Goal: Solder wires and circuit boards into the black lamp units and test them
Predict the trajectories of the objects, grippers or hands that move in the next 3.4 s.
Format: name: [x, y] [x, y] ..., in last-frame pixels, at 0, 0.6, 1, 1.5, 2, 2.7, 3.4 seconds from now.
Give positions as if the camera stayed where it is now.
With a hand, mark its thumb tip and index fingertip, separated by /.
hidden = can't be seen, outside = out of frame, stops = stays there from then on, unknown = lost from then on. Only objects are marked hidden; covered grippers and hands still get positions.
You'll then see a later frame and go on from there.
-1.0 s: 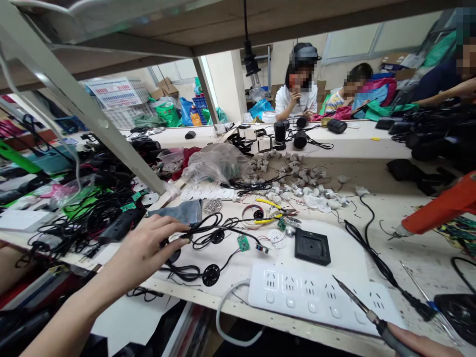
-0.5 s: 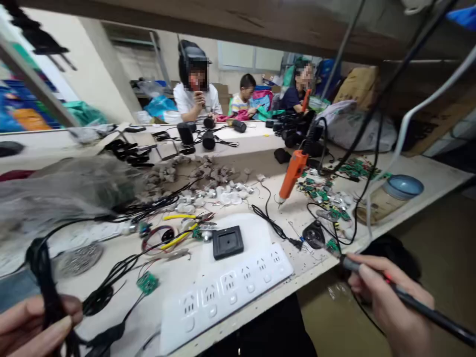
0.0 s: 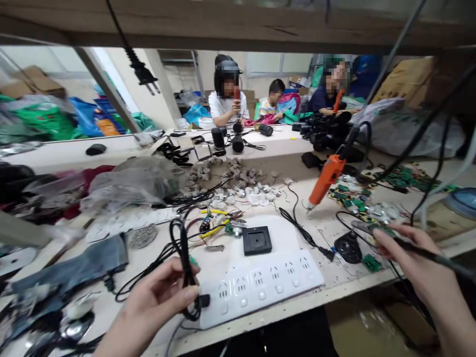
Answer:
soldering iron with grey handle: [393, 239] [373, 233] stops
bundled black power cord with plug and LED board: hidden [262, 252] [304, 230] [300, 233] [297, 230] stops
right hand: [376, 231]/[383, 231] [269, 289]/[267, 283] [312, 260]/[307, 264] [306, 262]/[303, 267] [305, 263]/[307, 266] [305, 263]/[307, 266] [307, 267]/[310, 272]

